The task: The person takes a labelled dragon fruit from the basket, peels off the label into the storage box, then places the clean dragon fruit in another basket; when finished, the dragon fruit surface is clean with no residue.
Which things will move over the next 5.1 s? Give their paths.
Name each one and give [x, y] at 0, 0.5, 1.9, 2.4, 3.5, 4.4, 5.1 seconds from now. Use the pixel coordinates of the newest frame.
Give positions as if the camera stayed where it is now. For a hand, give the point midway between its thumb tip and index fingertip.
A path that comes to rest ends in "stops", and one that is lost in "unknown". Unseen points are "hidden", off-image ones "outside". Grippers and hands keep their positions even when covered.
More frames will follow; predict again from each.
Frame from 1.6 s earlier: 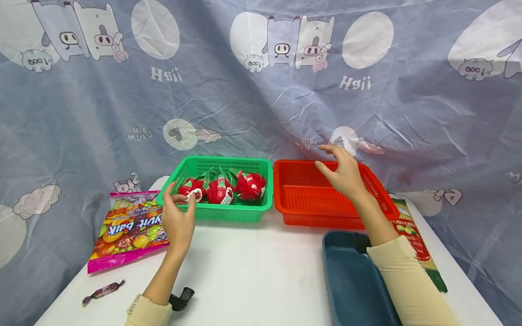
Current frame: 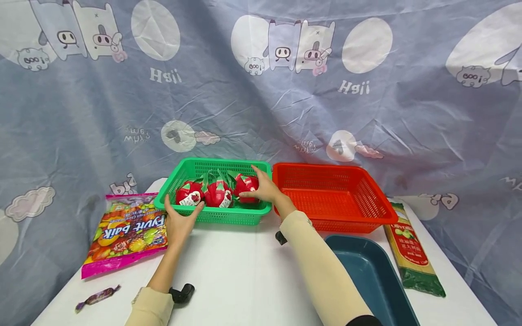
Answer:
red dragon fruit with green tips: [247, 188] [247, 187] [246, 188] [245, 188] [256, 173] [272, 292] [260, 285]
right hand: [252, 179] [251, 184] [250, 188] [248, 187] [260, 174] [280, 299] [266, 289]

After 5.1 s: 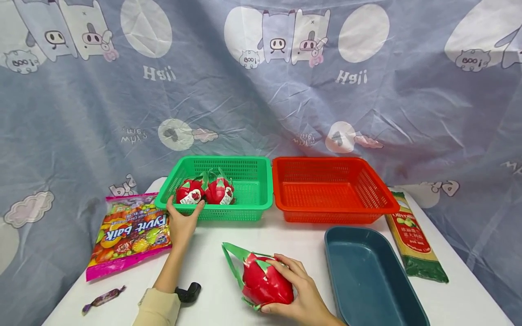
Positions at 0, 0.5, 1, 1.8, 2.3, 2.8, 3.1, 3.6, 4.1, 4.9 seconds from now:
white printed fruit label: hidden hidden hidden hidden hidden hidden hidden [291, 279] [287, 274] [278, 278]
right hand: [270, 284] [274, 276] [270, 277] [276, 273] [274, 276] [271, 288] [273, 287] [287, 274] [283, 275] [277, 282]

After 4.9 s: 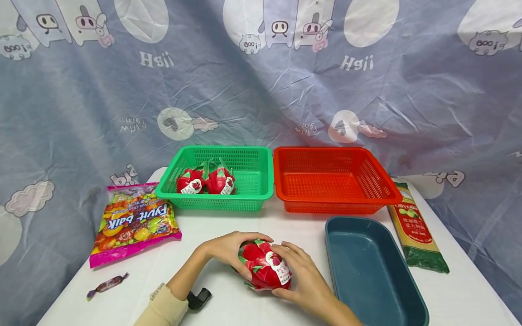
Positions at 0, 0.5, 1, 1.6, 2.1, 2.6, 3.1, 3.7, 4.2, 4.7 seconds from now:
red dragon fruit with green tips: [265, 265] [263, 267] [264, 268] [265, 268] [265, 268] [263, 262] [265, 243] stops
white printed fruit label: [278, 267] [276, 270] [275, 271] [275, 273] [275, 273] [276, 266] [276, 245] [281, 247] stops
left hand: [268, 260] [266, 263] [266, 264] [266, 265] [266, 266] [267, 260] [267, 244] [271, 244] stops
right hand: [277, 271] [282, 262] [280, 264] [280, 259] [280, 257] [284, 260] [294, 251] [301, 247] stops

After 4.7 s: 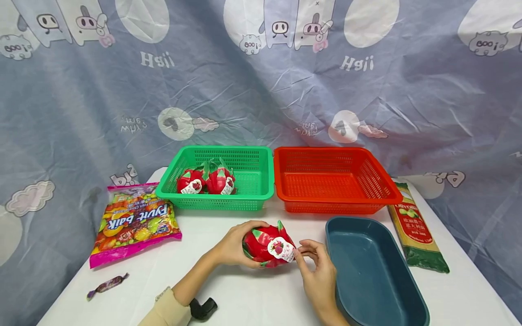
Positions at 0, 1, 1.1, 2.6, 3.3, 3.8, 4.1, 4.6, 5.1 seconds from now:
white printed fruit label: [281, 250] [281, 254] [281, 253] [278, 267] [355, 241] [362, 239] [368, 245] [359, 261] [355, 269]
right hand: [305, 249] [298, 252] [298, 253] [295, 264] [360, 239] [366, 240] [370, 246] [362, 262] [357, 271]

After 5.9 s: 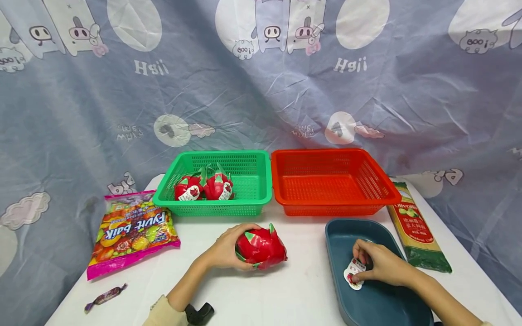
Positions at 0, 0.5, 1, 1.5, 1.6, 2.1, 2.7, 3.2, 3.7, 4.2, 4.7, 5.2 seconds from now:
red dragon fruit with green tips: [262, 247] [262, 247] [261, 247] [261, 247] [261, 248] [276, 240] [315, 174] [326, 177] [327, 177] [325, 181] [324, 179] [347, 185]
left hand: [264, 248] [264, 248] [264, 248] [264, 248] [264, 248] [278, 239] [319, 175] [334, 177] [333, 176] [327, 178] [325, 177] [335, 180]
right hand: [360, 270] [358, 274] [391, 194] [394, 188] stops

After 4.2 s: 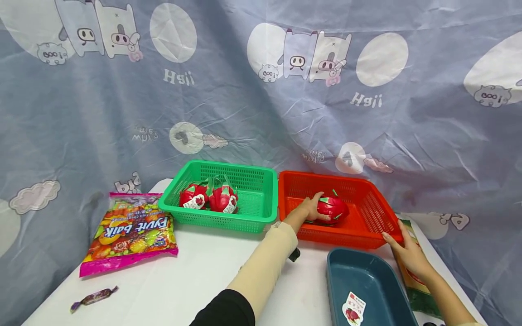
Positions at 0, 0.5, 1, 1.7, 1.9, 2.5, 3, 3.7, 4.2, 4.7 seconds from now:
red dragon fruit with green tips: [330, 208] [330, 205] [353, 215] stops
left hand: [333, 205] [331, 204] [341, 208] [273, 171] [250, 173] [238, 188] [224, 185] [186, 192] [186, 196] [185, 197]
right hand: [400, 226] [399, 226] [399, 226] [398, 226] [399, 227] [398, 227] [398, 226] [345, 193] [262, 175] [236, 190]

